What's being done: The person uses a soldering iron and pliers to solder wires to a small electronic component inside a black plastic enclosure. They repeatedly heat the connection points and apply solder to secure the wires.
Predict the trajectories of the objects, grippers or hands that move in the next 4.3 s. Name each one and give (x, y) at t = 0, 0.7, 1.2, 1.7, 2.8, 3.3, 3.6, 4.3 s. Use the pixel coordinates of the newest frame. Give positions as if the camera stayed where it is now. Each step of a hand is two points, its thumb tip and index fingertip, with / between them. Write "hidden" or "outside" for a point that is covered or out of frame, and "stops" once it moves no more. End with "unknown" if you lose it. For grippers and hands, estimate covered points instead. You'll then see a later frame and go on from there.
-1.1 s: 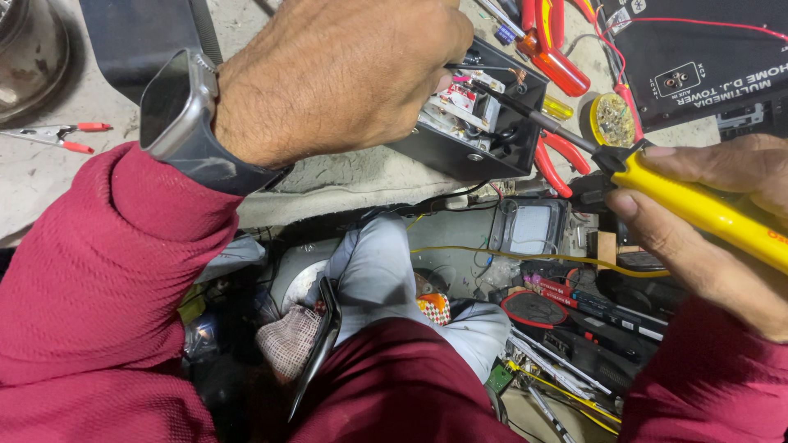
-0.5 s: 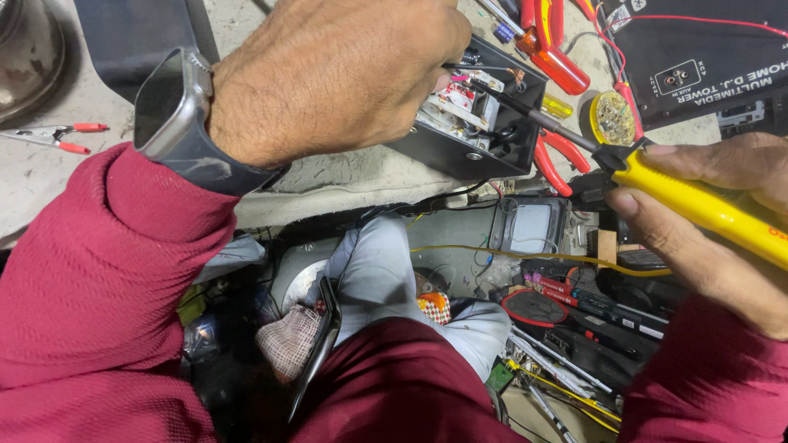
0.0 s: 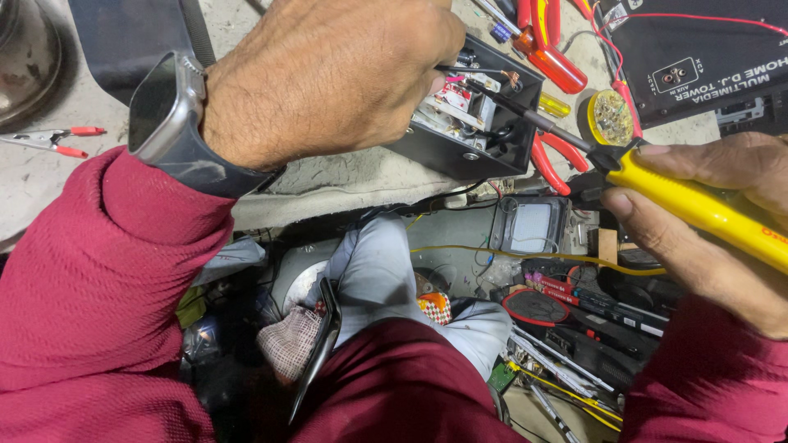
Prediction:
yellow soldering iron: (648, 180) (649, 183) (650, 181) (648, 182) (644, 184) (638, 184) (640, 181) (604, 224)
left hand: (424, 70)/(411, 62) (426, 77)/(419, 62) (431, 77)/(422, 64) (432, 87)/(425, 68) (434, 93)/(431, 69) (441, 92)/(445, 69) (436, 90)/(442, 67) (433, 87)/(434, 65)
right hand: (621, 196)/(641, 156) (622, 203)/(642, 161) (631, 208)/(657, 167) (626, 207)/(653, 165) (618, 207)/(653, 158) (615, 218)/(643, 162) (616, 211)/(645, 161) (595, 236)/(601, 201)

